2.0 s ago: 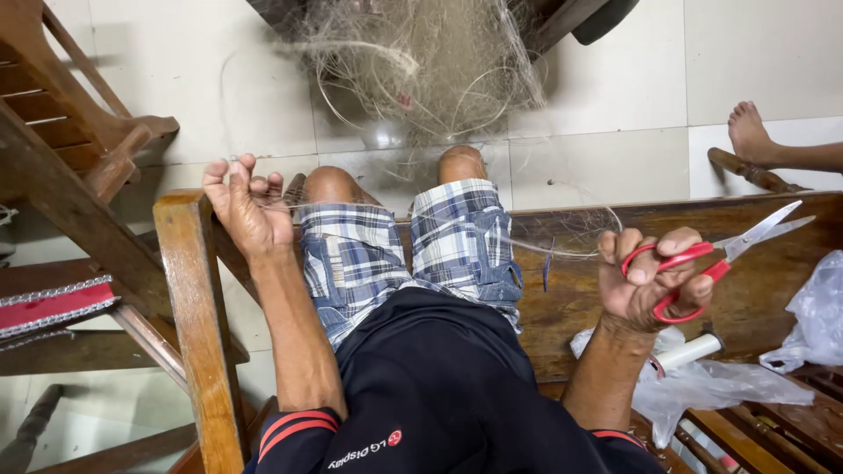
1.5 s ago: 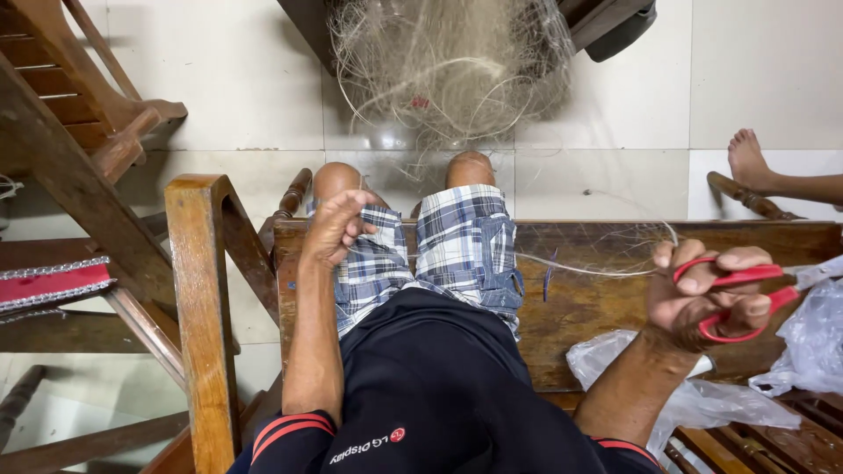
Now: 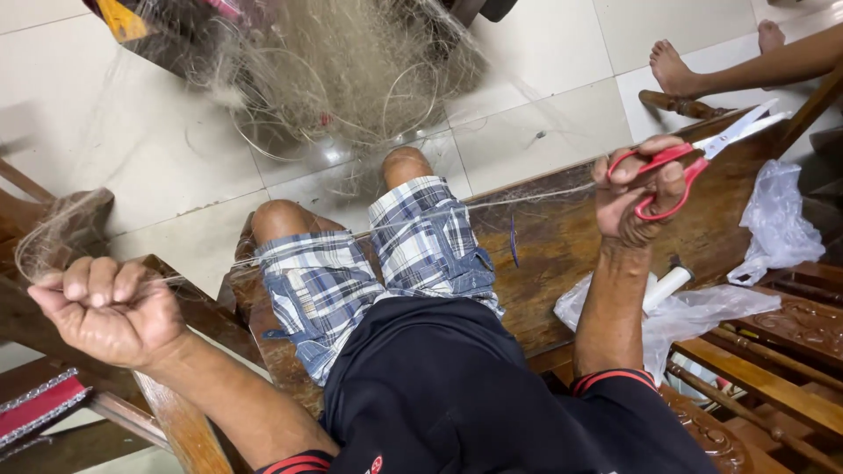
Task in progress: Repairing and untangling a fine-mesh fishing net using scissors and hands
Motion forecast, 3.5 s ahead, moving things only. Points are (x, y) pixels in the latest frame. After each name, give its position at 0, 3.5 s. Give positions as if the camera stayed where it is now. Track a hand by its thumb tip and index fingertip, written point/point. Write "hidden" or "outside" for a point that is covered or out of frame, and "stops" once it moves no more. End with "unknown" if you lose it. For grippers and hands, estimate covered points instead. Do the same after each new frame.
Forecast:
tangled fine-mesh fishing net: (345, 72) (280, 74)
left hand: (31, 293)/(47, 283) (96, 377)/(105, 366)

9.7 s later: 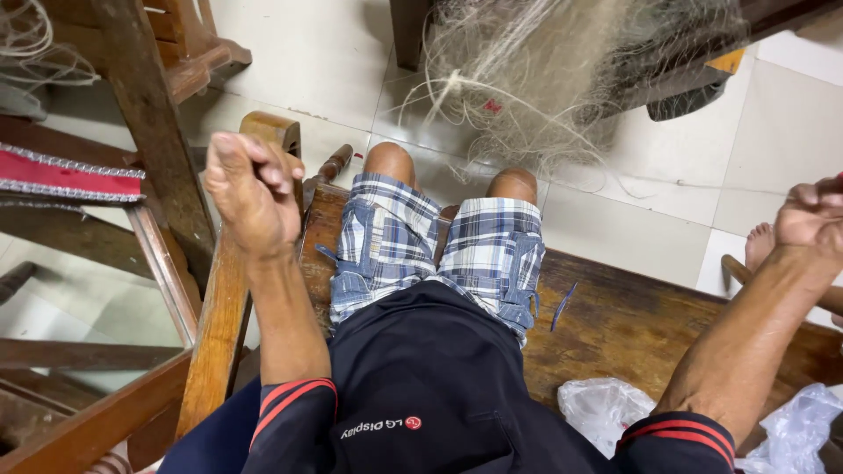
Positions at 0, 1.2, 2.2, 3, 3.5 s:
red-handled scissors: hidden (597, 198) (576, 234) (544, 200) (545, 204)
tangled fine-mesh fishing net: (540, 76) (524, 78) (521, 74) stops
left hand: (225, 145)/(259, 162) (434, 228)/(429, 242) (507, 293)/(504, 288) (495, 288)/(488, 293) (490, 284)/(485, 293)
right hand: outside (556, 231)/(562, 203) (555, 270)/(555, 245) (532, 245)/(525, 220) (534, 255)/(528, 225)

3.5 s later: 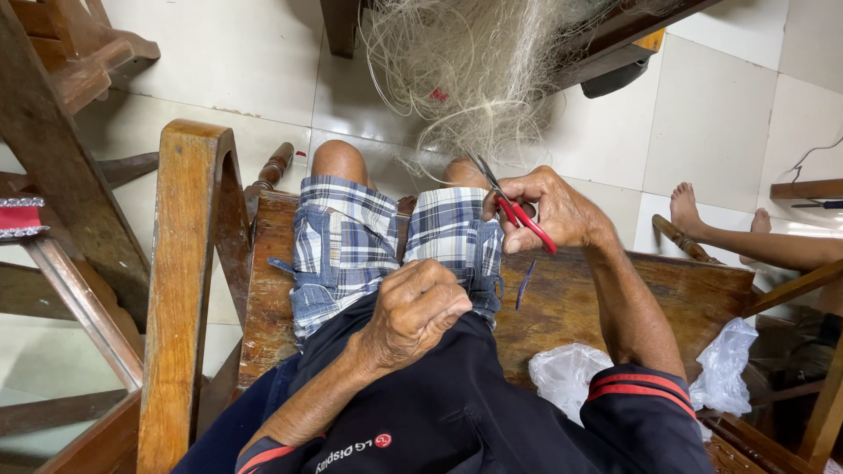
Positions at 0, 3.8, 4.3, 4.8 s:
red-handled scissors: (507, 204) hidden (697, 239) (690, 236)
tangled fine-mesh fishing net: (474, 72) (520, 61) (488, 59) (475, 48)
left hand: (468, 299)/(463, 306) outside (404, 74)/(403, 64) (420, 105)/(413, 97)

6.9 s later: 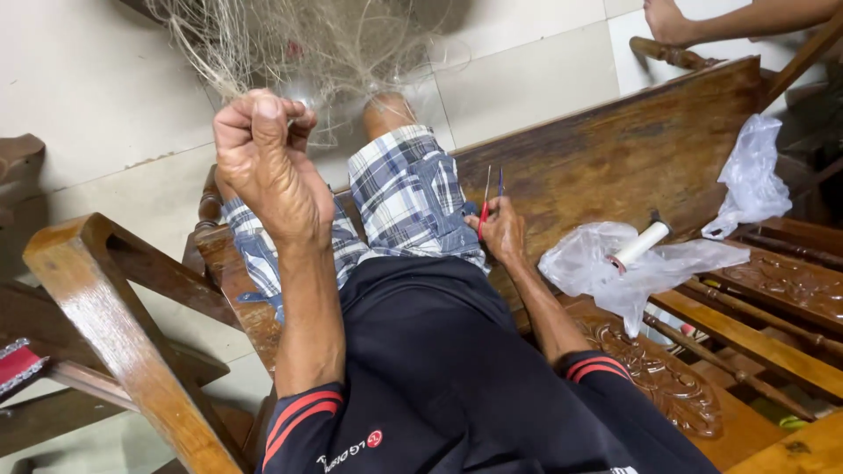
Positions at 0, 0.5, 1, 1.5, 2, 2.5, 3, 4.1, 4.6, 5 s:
red-handled scissors: (485, 208) (483, 222) (479, 205) (452, 238) stops
tangled fine-mesh fishing net: (316, 46) (303, 58) (295, 14) (295, 24) (274, 19) (289, 14) (280, 7) (309, 22) (321, 28) (333, 38)
left hand: (265, 102)/(263, 110) (267, 114)/(263, 121) (272, 115)/(268, 119) (312, 117)/(302, 119) (326, 118)/(321, 119) (327, 116)/(274, 98) (330, 99)/(325, 88) (289, 150)/(301, 154) (311, 161)/(318, 164) (295, 158)/(298, 145)
right hand: (465, 220)/(488, 208) (467, 224)/(488, 219) (472, 223)/(475, 217) (371, 193)/(339, 181) (341, 118)/(328, 96) (395, 83)/(384, 68) (407, 84)/(394, 70) (475, 40)/(456, 35) (434, 50)/(425, 45) (421, 66)/(424, 67)

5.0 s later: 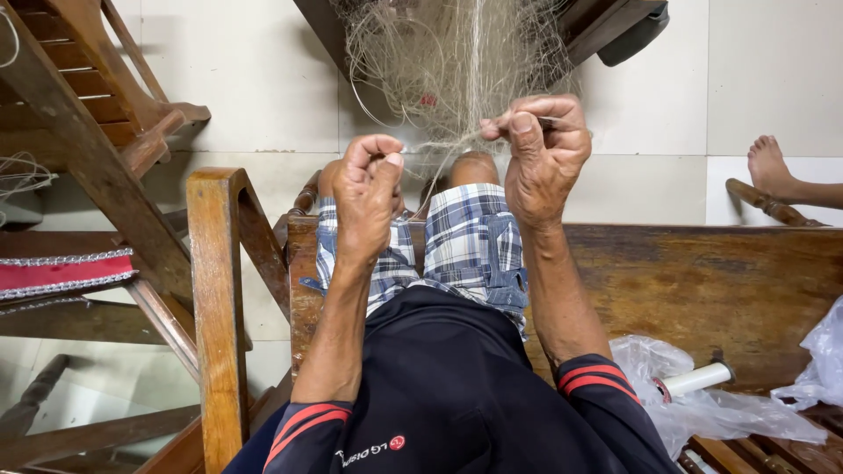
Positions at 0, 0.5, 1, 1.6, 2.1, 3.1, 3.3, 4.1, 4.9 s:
tangled fine-mesh fishing net: (458, 72) (453, 76) (451, 72) (445, 61) (443, 58) (439, 63) (439, 64) stops
left hand: (395, 157)/(401, 148) (440, 207)/(446, 200) (456, 205)/(442, 212) (443, 192)/(445, 202) (452, 190)/(439, 188) (396, 135)/(410, 146) (406, 151)/(420, 159) (440, 168)/(454, 167) (460, 178)/(466, 175)
right hand: (521, 108)/(523, 111) (511, 97)/(509, 102) (519, 98)/(523, 99) (459, 171)/(469, 116) (440, 169)/(459, 125) (442, 164)/(454, 137) (443, 165)/(449, 125) (494, 105)/(486, 104) (476, 180)/(473, 167)

